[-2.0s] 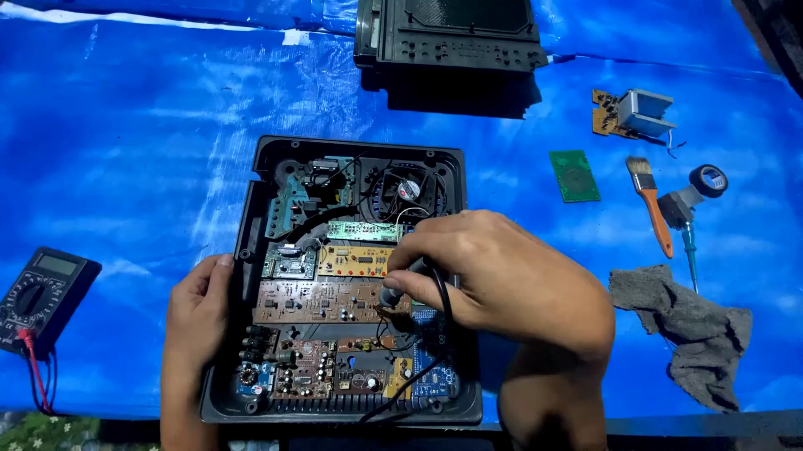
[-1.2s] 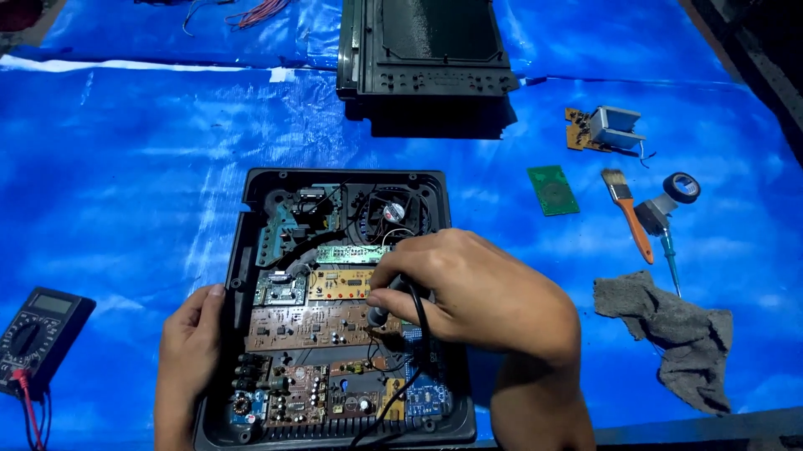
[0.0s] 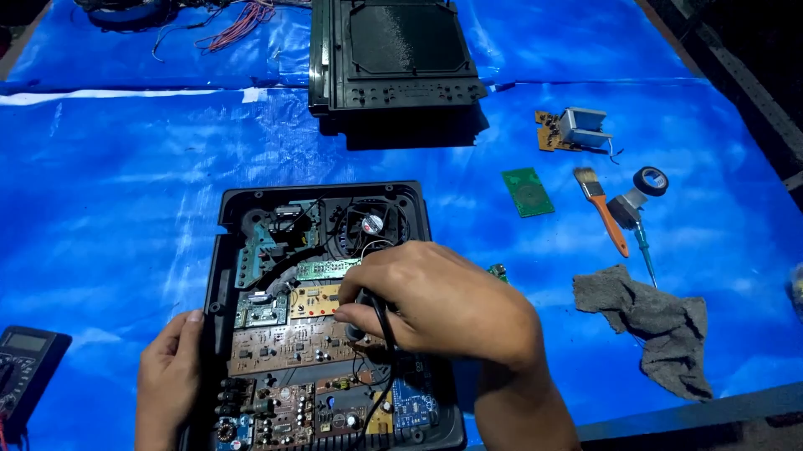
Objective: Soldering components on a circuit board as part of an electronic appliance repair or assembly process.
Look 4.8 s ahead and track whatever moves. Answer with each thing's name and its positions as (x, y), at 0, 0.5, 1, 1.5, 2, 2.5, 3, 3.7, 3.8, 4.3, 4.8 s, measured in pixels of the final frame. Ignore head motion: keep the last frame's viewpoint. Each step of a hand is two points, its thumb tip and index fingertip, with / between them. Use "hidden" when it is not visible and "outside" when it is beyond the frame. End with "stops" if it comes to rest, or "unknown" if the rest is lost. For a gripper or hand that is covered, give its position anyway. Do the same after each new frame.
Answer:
white and gray soldering iron: (360, 322) (359, 321) (359, 321) (357, 322) (353, 325) (353, 325) (355, 328) (397, 342) (401, 343) (407, 342) (405, 335)
right hand: (339, 315)/(344, 310) (340, 313)/(343, 311) (339, 314)/(345, 315) (336, 314)/(339, 309) (331, 318)/(339, 314) (333, 329)/(341, 321) (339, 336)/(347, 321) (376, 353)/(389, 354) (381, 353)/(392, 354) (391, 342)/(402, 346) (393, 335)/(397, 341)

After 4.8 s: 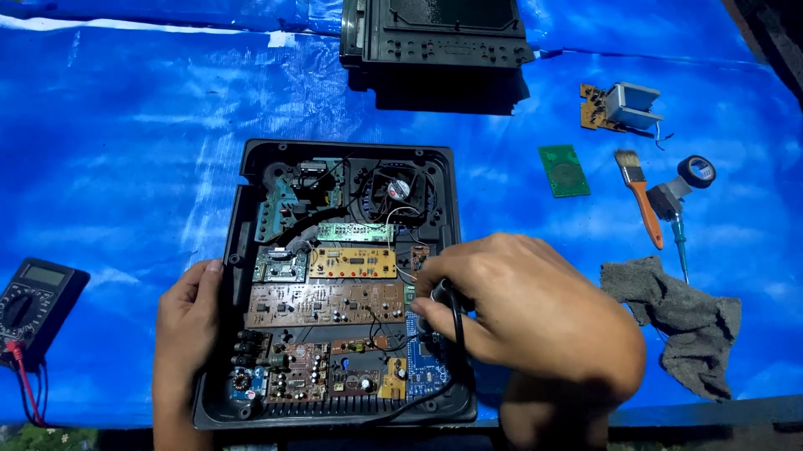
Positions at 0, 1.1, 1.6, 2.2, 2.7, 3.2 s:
white and gray soldering iron: (435, 304) (434, 298) (428, 293) (406, 292) (423, 291) (384, 299)
left hand: (215, 265)/(241, 271) (216, 264)/(240, 271) (212, 264)/(236, 269) (318, 339)/(285, 276) (416, 325)/(413, 292) (425, 312)/(403, 321)
right hand: (424, 303)/(425, 310) (423, 309)/(423, 308) (423, 311)/(414, 304) (405, 308)/(440, 321) (421, 339)/(448, 309) outside

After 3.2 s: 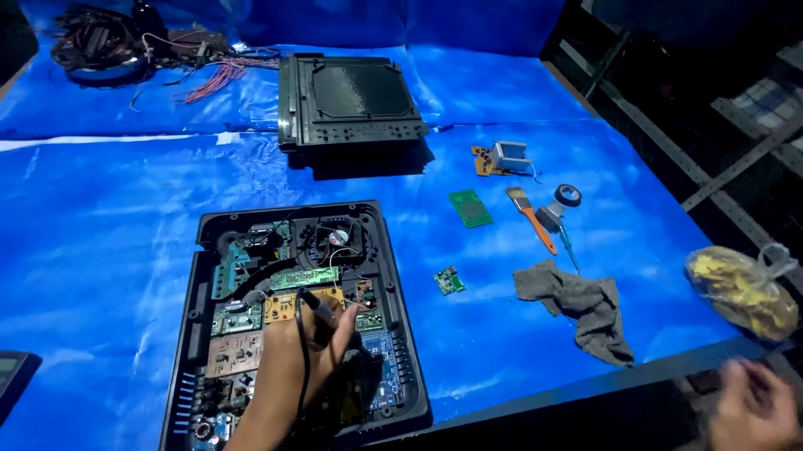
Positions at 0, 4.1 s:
white and gray soldering iron: (321, 311) (307, 294)
left hand: (356, 315)/(340, 328) (342, 302)/(326, 315)
right hand: (730, 358)/(739, 360) (764, 171)/outside

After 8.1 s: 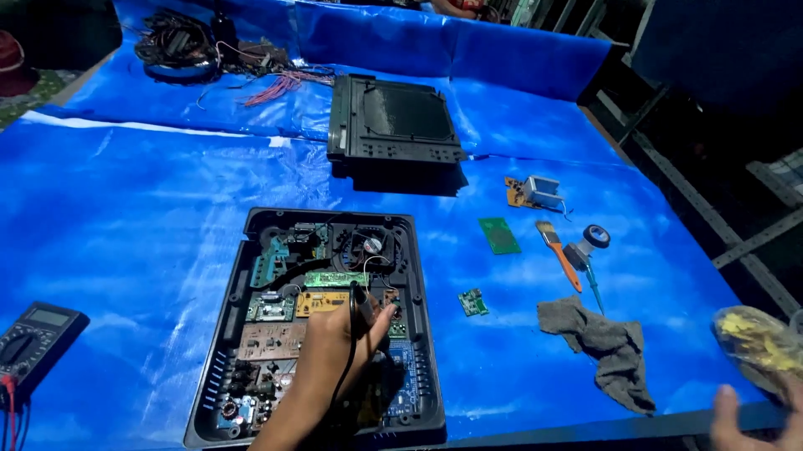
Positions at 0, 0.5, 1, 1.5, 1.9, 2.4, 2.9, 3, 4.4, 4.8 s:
white and gray soldering iron: (363, 304) (362, 314) (360, 362) (392, 354) (391, 324) (426, 317) (415, 329) (419, 329) (406, 327) (410, 328)
left hand: (392, 315)/(377, 332) (397, 316)/(385, 321) (386, 374)/(356, 317) (117, 396)/(119, 374) (159, 376)/(197, 376) (172, 384)/(205, 382) (162, 391)/(200, 395) stops
right hand: (722, 382)/(779, 371) (452, 352)/(458, 304) (372, 368)/(364, 339) (392, 357)/(393, 344) (397, 324)/(395, 316) (434, 312)/(432, 311) (422, 323)/(423, 324) (426, 325)/(426, 324) (415, 323)/(415, 323) (417, 323)/(417, 322)

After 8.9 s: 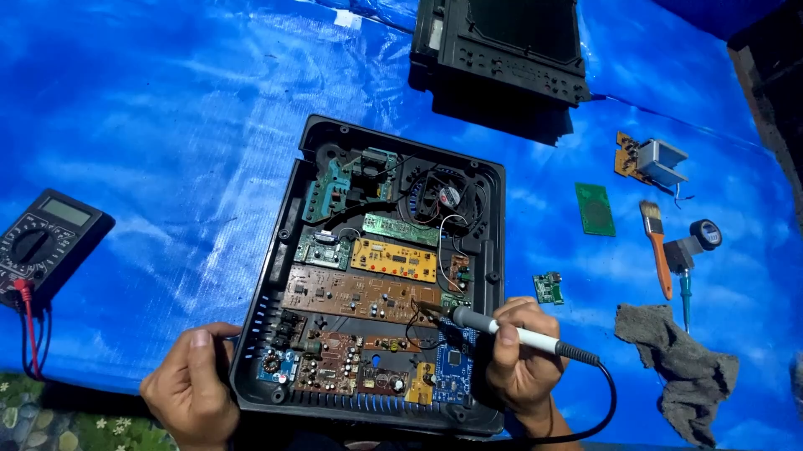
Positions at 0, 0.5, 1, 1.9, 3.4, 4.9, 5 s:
left hand: (196, 335)/(237, 335) (197, 335)/(237, 333) (228, 320)/(251, 317) (284, 229)/(281, 268) (265, 230)/(270, 268) (265, 233)/(280, 256) (266, 231)/(286, 249)

